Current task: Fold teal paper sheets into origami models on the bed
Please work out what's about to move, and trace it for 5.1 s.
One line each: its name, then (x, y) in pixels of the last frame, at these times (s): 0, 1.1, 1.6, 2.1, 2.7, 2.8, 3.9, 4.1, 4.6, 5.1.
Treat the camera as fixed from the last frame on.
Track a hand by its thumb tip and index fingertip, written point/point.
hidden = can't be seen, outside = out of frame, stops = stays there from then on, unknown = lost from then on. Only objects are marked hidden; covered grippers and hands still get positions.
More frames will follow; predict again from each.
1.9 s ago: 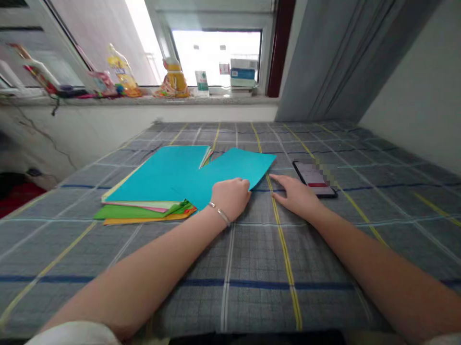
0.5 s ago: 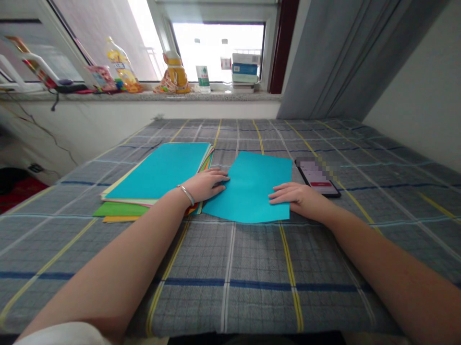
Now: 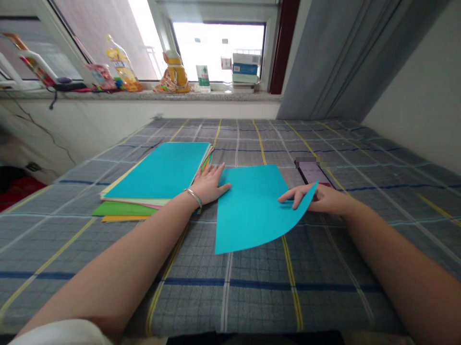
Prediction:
teal paper sheet: (254, 203) (254, 185) (257, 184) (259, 186) (259, 188) (259, 189) (263, 193) stops
left hand: (229, 185)/(224, 164) (214, 153)/(233, 162) (233, 173)/(231, 160) (231, 176)/(227, 161) (235, 175)/(232, 168) (236, 177)/(232, 172) (235, 173)/(234, 165) stops
right hand: (296, 208)/(294, 212) (280, 187)/(281, 190) (283, 183)/(286, 189) (288, 178)/(290, 175) (286, 180)/(294, 160) (286, 180)/(293, 159) (292, 176)/(291, 164) (292, 175)/(293, 168) stops

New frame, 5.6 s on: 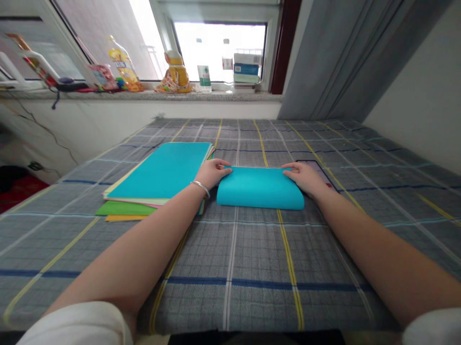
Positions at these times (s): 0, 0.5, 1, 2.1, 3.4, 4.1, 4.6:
left hand: (233, 171)/(231, 168) (230, 174)/(230, 170) (230, 174)/(238, 171) (262, 193)/(251, 174) (280, 203)/(272, 186) (300, 208)/(277, 172) (264, 206)/(254, 180)

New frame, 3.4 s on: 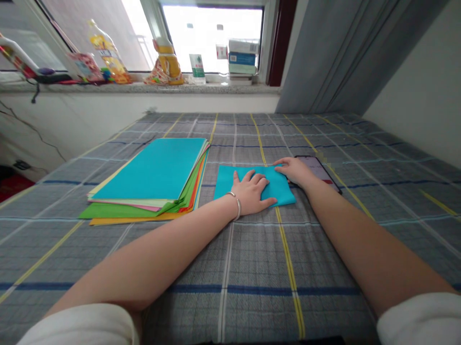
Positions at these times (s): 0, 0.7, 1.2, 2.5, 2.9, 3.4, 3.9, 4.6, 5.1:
teal paper sheet: (255, 185) (254, 186) (256, 186) (254, 180) (253, 178) stops
left hand: (278, 200)/(270, 183) (299, 205)/(275, 168) (261, 204)/(251, 177) (252, 201)/(252, 199) (257, 195)/(251, 193) (254, 191)/(247, 193) (251, 190)/(245, 192) stops
right hand: (276, 170)/(272, 166) (275, 170)/(273, 166) (276, 170)/(273, 167) (264, 201)/(261, 199) (261, 194)/(261, 196) (264, 194)/(263, 196) (277, 190)/(273, 192) (295, 184)/(293, 186) (277, 176)/(275, 169)

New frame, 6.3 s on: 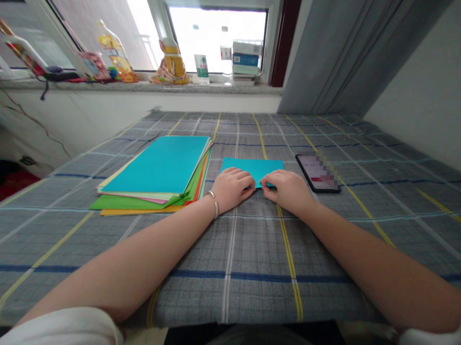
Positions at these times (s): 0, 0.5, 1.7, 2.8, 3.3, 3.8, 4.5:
teal paper sheet: (254, 172) (254, 173) (267, 172) (260, 176) (253, 175) (262, 182) (256, 180)
left hand: (256, 187)/(251, 188) (253, 187)/(249, 189) (245, 197)/(241, 199) (227, 171)/(232, 167) (236, 170)/(242, 163) (253, 183)/(261, 174) (241, 186)/(244, 173)
right hand: (266, 186)/(264, 188) (274, 184)/(272, 187) (298, 177)/(295, 177) (287, 186)/(281, 188) (267, 192)/(266, 192) (272, 179)/(272, 181) (271, 187)/(269, 187)

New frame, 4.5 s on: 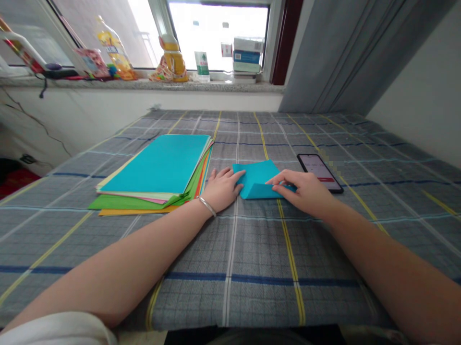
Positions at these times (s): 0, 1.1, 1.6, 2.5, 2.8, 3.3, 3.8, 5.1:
teal paper sheet: (258, 180) (267, 185) (262, 180) (272, 173) (277, 171) (266, 185) (264, 186) (260, 181)
left hand: (242, 186)/(245, 172) (256, 179)/(258, 174) (242, 166)/(243, 155) (249, 174)/(247, 179) (250, 177)/(248, 180) (250, 173)/(246, 171) (248, 172)/(253, 163) (237, 165)/(238, 160)
right hand: (274, 187)/(271, 187) (272, 175)/(272, 176) (282, 169)/(281, 166) (286, 165)/(288, 168) (294, 160)/(296, 163) (276, 174)/(279, 177) (273, 175)/(278, 176) (281, 170)/(280, 163)

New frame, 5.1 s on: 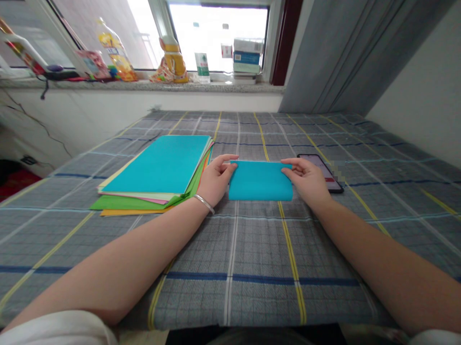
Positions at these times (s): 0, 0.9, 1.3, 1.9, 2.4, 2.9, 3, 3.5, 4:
left hand: (238, 166)/(239, 160) (239, 170)/(236, 166) (239, 170)/(239, 167) (241, 173)/(244, 173) (241, 176)/(244, 174) (247, 178)/(248, 178) (250, 182)/(249, 178) (253, 186)/(250, 177) (254, 188)/(251, 174)
right hand: (281, 170)/(280, 163) (277, 172)/(276, 166) (280, 171)/(277, 165) (278, 175)/(274, 172) stops

